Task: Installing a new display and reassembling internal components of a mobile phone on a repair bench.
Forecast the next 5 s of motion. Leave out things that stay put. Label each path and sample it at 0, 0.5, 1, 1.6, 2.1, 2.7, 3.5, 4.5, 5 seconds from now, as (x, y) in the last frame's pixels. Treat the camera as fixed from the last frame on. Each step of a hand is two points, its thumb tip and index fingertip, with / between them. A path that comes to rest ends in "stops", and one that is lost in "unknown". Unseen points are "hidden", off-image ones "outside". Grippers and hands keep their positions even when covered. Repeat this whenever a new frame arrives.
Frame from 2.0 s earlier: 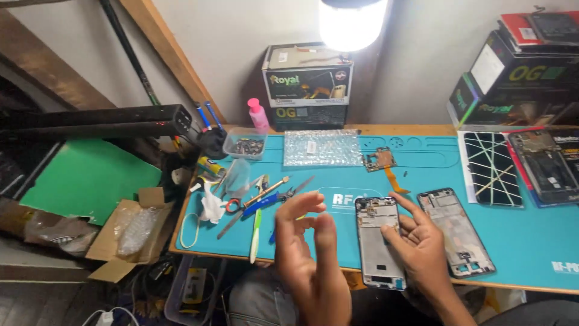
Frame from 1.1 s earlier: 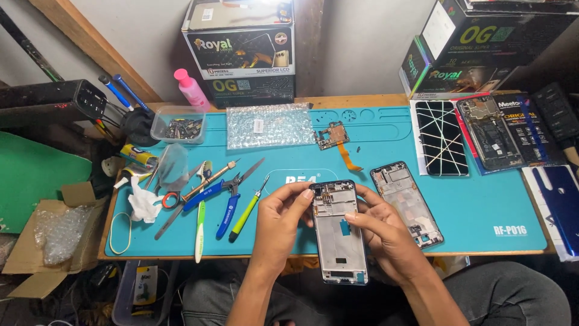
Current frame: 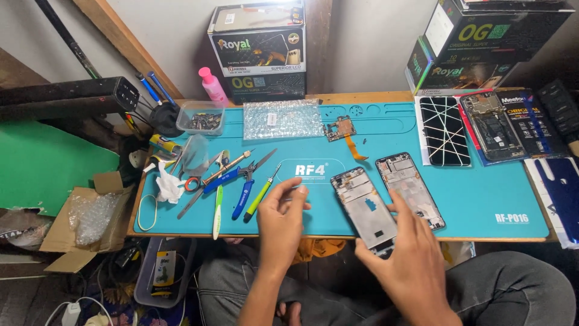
silver phone display frame with cutouts: (365, 211) (338, 200) (343, 194) stops
worn gray phone midframe: (410, 190) (410, 190) (410, 190) (403, 189) (401, 214) (426, 246) (426, 227) (396, 201) (418, 203)
left hand: (303, 189)/(305, 181) (288, 222)/(292, 217) (302, 229)/(305, 225) (306, 232)/(308, 229) (362, 192)/(364, 177) (378, 194)/(390, 203) (373, 197)/(387, 195) (297, 167)/(299, 162) (302, 169)/(304, 168)
right hand: (359, 245)/(392, 189) (330, 227)/(356, 185) (351, 219)/(378, 185) (390, 203)/(422, 170) (384, 237)/(407, 201) (441, 217)/(392, 210) (406, 246)/(423, 198) (383, 176)/(404, 159) (401, 176)/(405, 162)

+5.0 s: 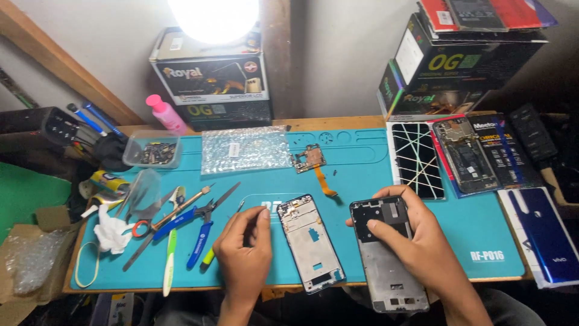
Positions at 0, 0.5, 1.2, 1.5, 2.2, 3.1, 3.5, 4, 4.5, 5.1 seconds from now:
worn gray phone midframe: (389, 254) (416, 265) (440, 263) (435, 263) (411, 257) (381, 252) (388, 257) (403, 252) (414, 251) (415, 247)
bronze precision screwdriver: (181, 207) (181, 207) (181, 207) (181, 207) (181, 207) (277, 218) (338, 226) (364, 228) (382, 225) (378, 232)
left hand: (263, 214)/(265, 211) (264, 213)/(265, 211) (262, 211)/(261, 210) (262, 212)/(261, 210) (255, 211)/(258, 212) (198, 184)/(193, 185) (342, 225)/(349, 217) (381, 222)/(378, 228) (397, 224)/(396, 208) (402, 223)/(402, 212)
right hand: (371, 222)/(375, 205) (398, 235)/(402, 212) (416, 215)/(394, 219) (399, 219)/(392, 219) (396, 205)/(383, 209) (379, 211)/(358, 197) (380, 216)/(366, 201) (397, 212)/(390, 206) (407, 211)/(401, 209) (404, 211)/(406, 210)

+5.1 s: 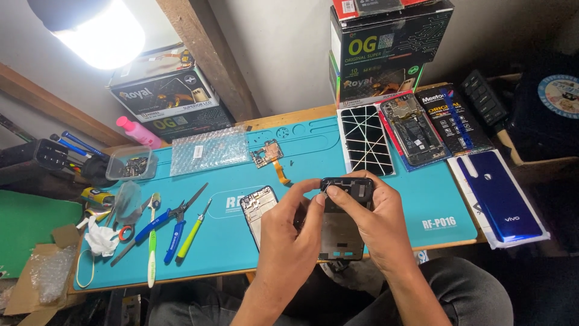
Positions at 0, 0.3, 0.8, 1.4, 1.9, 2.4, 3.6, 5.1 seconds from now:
left hand: (320, 197)/(327, 188) (322, 198)/(328, 190) (320, 198)/(328, 190) (321, 198)/(330, 194) (316, 199)/(325, 194) (317, 198)/(326, 195) (319, 202)/(329, 199) (316, 202)/(323, 205)

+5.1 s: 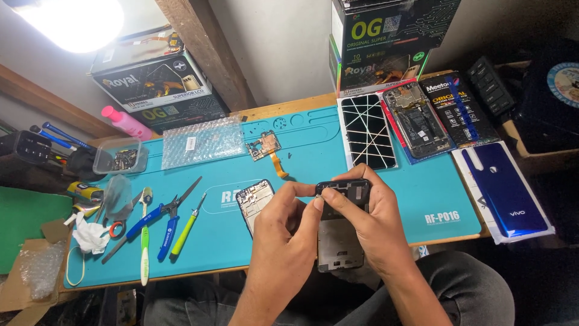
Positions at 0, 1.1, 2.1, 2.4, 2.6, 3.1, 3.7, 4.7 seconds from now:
worn gray phone midframe: (342, 225) (362, 219) (342, 241) (343, 237) (341, 234) (345, 231) (344, 229) (370, 196)
bronze precision screwdriver: hidden (189, 216) (279, 210) (261, 214) (257, 220) (209, 228) (201, 235) (201, 235)
left hand: (317, 199)/(324, 202) (200, 211)/(208, 192) (281, 207)/(289, 197) (267, 207)/(274, 200) (262, 212)/(268, 199) (212, 226)/(206, 212) (86, 247)/(87, 236) (92, 211)/(100, 204)
right hand: (326, 190)/(336, 188) (367, 155)/(346, 175) (332, 169)/(293, 169) (333, 166)/(294, 166) (332, 165)/(292, 166) (338, 169)/(306, 164) (340, 166)/(311, 170) (348, 160)/(330, 172)

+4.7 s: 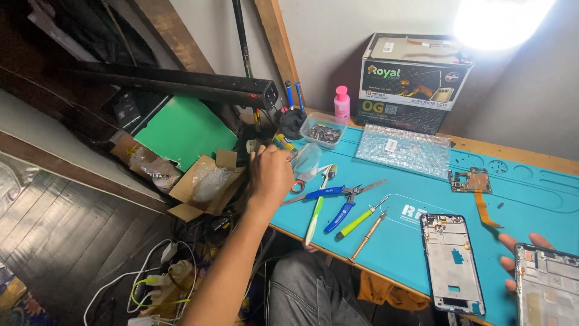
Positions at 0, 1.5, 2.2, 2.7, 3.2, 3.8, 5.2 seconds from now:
worn gray phone midframe: (552, 292) (558, 300) (554, 323) outside outside outside outside
metal tweezers: hidden hidden (447, 236) (515, 256) (518, 254) (527, 259) (529, 259)
left hand: (283, 162)/(289, 158) (299, 198)/(300, 197) (462, 242)/(465, 246) (555, 261)/(543, 268) (559, 258)/(543, 267) (559, 266)/(550, 264) (562, 265)/(546, 264)
right hand: (537, 236)/(501, 236) outside/(533, 231) (559, 280)/(518, 237) (576, 279)/(530, 239) (567, 266)/(529, 242) (571, 266)/(523, 247) (558, 272)/(518, 246)

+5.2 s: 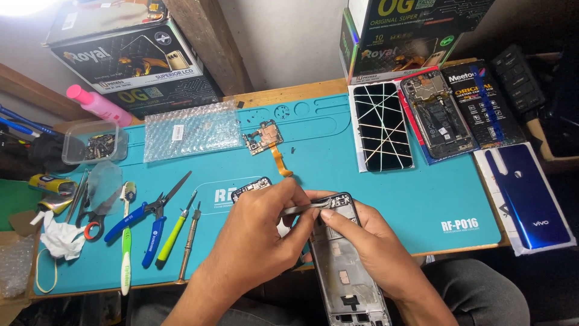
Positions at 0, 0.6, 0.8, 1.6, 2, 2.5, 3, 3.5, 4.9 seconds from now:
worn gray phone midframe: (346, 263) (350, 267) (355, 268) (355, 269) (352, 268) (346, 266) (340, 266) (347, 267) (354, 220)
metal tweezers: (303, 208) (305, 211) (306, 212) (308, 214) (309, 214) (304, 214) (304, 219) (305, 215) (294, 192)
left hand: (313, 210)/(301, 217) (312, 215)/(303, 217) (311, 216)/(301, 216) (313, 215)/(302, 222) (313, 215)/(304, 220) (310, 214)/(301, 217) (318, 211)/(310, 216) (316, 219)/(318, 206) (309, 199)/(315, 194)
right hand: (324, 209)/(301, 195) (321, 213)/(303, 211) (320, 216)/(303, 219) (323, 214)/(307, 218) (321, 213)/(300, 209) (324, 211)/(300, 198) (332, 207)/(304, 193) (332, 212)/(313, 211) (319, 224)/(337, 173)

